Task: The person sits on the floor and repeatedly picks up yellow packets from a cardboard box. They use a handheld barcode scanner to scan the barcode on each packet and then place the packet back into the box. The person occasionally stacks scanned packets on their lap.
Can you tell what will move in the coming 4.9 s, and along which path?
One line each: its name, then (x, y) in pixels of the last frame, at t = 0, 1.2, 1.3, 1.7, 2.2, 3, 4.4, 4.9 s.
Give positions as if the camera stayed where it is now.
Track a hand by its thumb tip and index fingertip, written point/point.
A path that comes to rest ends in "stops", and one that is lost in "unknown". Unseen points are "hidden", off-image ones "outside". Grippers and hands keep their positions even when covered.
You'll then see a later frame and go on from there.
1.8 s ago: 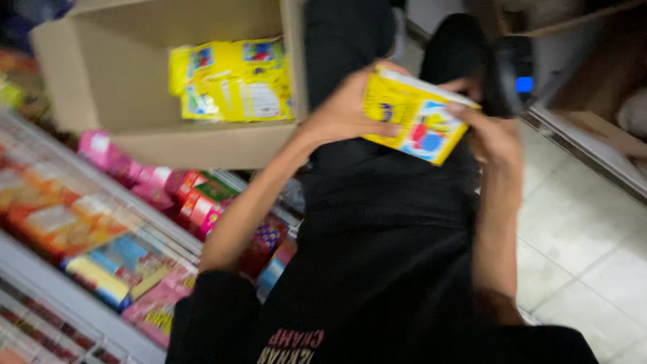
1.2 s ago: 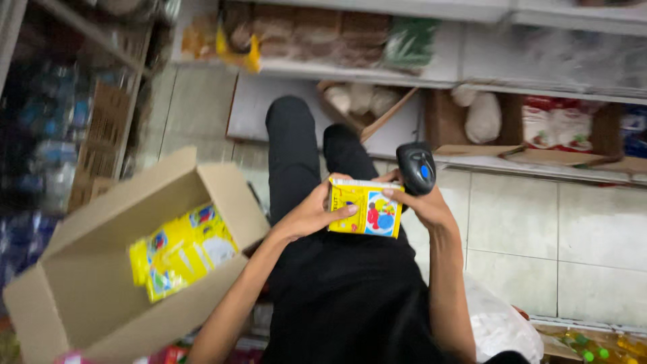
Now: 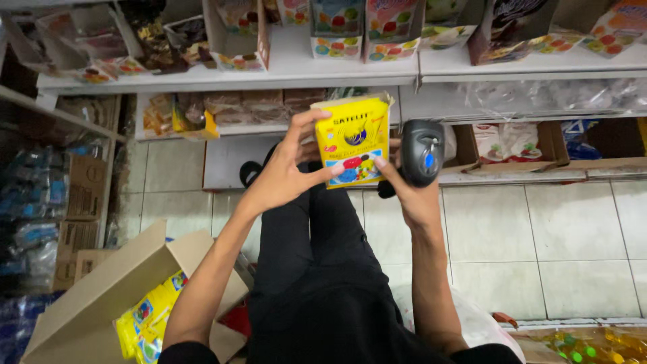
black handheld barcode scanner: (421, 154) outside outside outside outside outside outside outside
yellow Satelit display box: (353, 142) outside hidden hidden outside outside outside outside
left hand: (340, 172)/(325, 114) outside unknown
right hand: (379, 165)/(389, 150) outside outside outside outside outside outside outside

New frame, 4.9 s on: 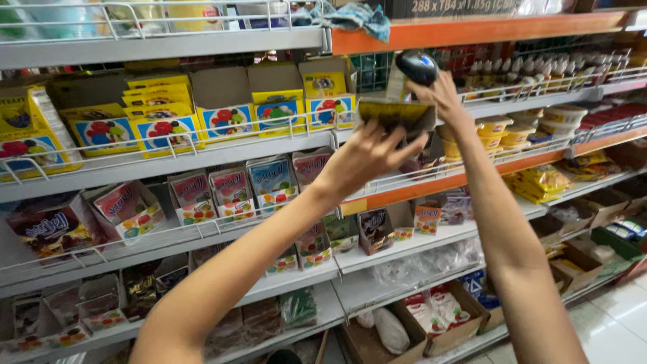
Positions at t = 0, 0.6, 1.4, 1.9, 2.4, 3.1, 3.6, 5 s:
black handheld barcode scanner: (417, 71) (424, 79) outside outside outside outside outside outside
yellow Satelit display box: (394, 119) (326, 221) outside outside outside outside outside outside
left hand: (388, 143)/(423, 132) (329, 242)/(356, 226) outside outside outside outside outside outside
right hand: (417, 95)/(412, 84) (415, 90)/(415, 92) outside outside outside outside outside outside

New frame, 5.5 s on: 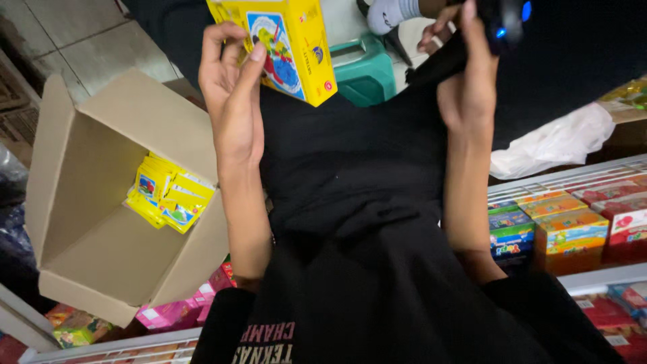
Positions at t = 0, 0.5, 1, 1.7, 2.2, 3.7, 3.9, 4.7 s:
black handheld barcode scanner: (499, 25) (520, 39) (507, 28) (478, 14) (393, 41) outside (224, 7) (187, 91)
yellow Satelit display box: (283, 45) (303, 55) (302, 63) (306, 66) (275, 85) (249, 37) (214, 72) (181, 124)
large open cardboard box: (131, 197) (131, 197) (131, 197) (131, 197) (131, 197) (231, 175) (248, 167) (260, 141)
left hand: (263, 52)/(245, 41) (283, 56)/(266, 42) (296, 68)/(281, 51) (310, 82)/(288, 50) (267, 152)/(250, 124) (202, 178)/(191, 184) (220, 260)/(219, 272) (300, 126)/(297, 121)
right hand: (473, 16)/(453, 17) (499, 18)/(493, 29) (471, 21)/(480, 22) (426, 29)/(430, 14) (355, 106)/(360, 58) (297, 70)/(291, 33) (245, 79)/(234, 37) (196, 113)/(181, 101)

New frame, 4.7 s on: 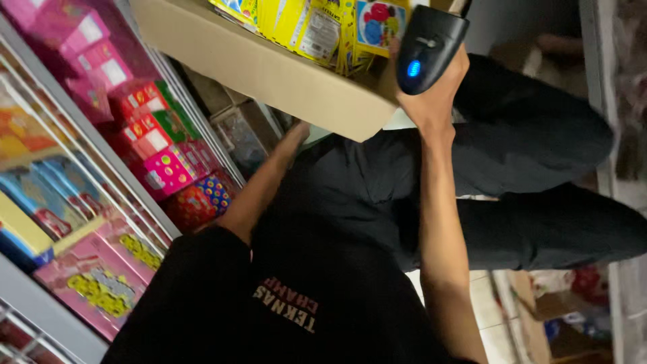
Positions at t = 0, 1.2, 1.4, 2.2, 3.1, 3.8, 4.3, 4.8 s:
black handheld barcode scanner: (428, 49) (444, 54) (475, 134) (476, 186) (423, 90) (377, 116) (400, 121) (474, 173)
yellow Satelit display box: (382, 25) outside (469, 42) (468, 138) (390, 27) (345, 48) (367, 65) (472, 123)
large open cardboard box: (288, 51) outside outside outside outside outside (606, 99) (606, 99)
left hand: (317, 100)/(318, 91) (276, 41)/(298, 16) (277, 70)/(303, 55) (402, 24)/(417, 5) outside outside outside outside
right hand: (396, 49)/(416, 38) (403, 36)/(422, 37) (439, 95)/(460, 87) (456, 177)/(464, 152) (374, 81)/(386, 74) (345, 98)/(356, 101) (366, 112)/(379, 107) (436, 155)/(464, 141)

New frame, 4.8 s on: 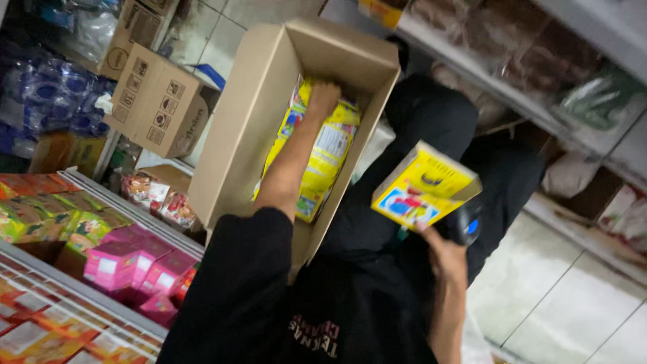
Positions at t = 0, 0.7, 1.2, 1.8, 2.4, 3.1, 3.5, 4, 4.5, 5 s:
black handheld barcode scanner: (463, 222) (456, 235) (463, 255) (400, 299) (544, 299) (497, 275) (482, 277) (302, 269) (305, 203) (354, 216)
yellow Satelit display box: (425, 189) (409, 202) (448, 218) (457, 216) (457, 216) (422, 217) (424, 203) (438, 186) stops
yellow Satelit packet: (326, 99) (336, 148) (408, 221) (432, 258) (486, 257) (492, 191) (486, 234) hidden hidden hidden
yellow Satelit packet: hidden hidden hidden hidden hidden hidden hidden hidden (283, 104) (305, 87)
left hand: (335, 96)/(336, 95) (319, 141)/(327, 132) (389, 206)/(392, 173) (396, 233)/(414, 205) (433, 269)/(452, 259) (451, 174)/(494, 130) (454, 189)/(483, 163) (299, 98)/(297, 82) (294, 111)/(291, 94) (259, 57)/(276, 45)
right hand: (417, 226)/(437, 197) (418, 230)/(433, 215) (437, 248)/(453, 252) (394, 326)/(404, 308) (484, 270)/(508, 260) (457, 258)/(480, 249) (450, 258)/(472, 271) (278, 287)/(293, 267) (281, 217)/(280, 210) (324, 222)/(348, 205)

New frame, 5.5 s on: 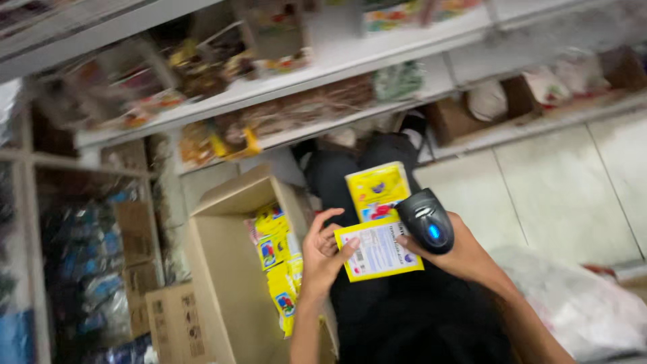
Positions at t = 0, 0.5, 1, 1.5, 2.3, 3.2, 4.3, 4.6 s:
black handheld barcode scanner: (427, 220) (442, 257) (450, 247) (466, 202) (516, 171) (458, 165) (459, 143) (406, 186)
yellow Satelit display box: (379, 192) (379, 192) (379, 192) (379, 192) (379, 192) (415, 195) (390, 143) (390, 143)
yellow Satelit packet: (379, 250) (393, 194) (374, 229) (407, 218) (404, 126) (403, 147) (388, 129) hidden
left hand: (354, 244)/(343, 219) (368, 196)/(369, 181) (344, 224)/(340, 212) (412, 236)/(410, 197) (406, 126)/(396, 116) (398, 149)/(394, 124) (390, 184)/(350, 142) (278, 214)/(286, 220)
right hand: (401, 244)/(405, 231) (459, 273)/(457, 251) (441, 257)/(439, 220) (430, 221)/(438, 204) (483, 181)/(484, 174) (433, 190)/(441, 180) (432, 154)/(436, 139) (391, 204)/(391, 202)

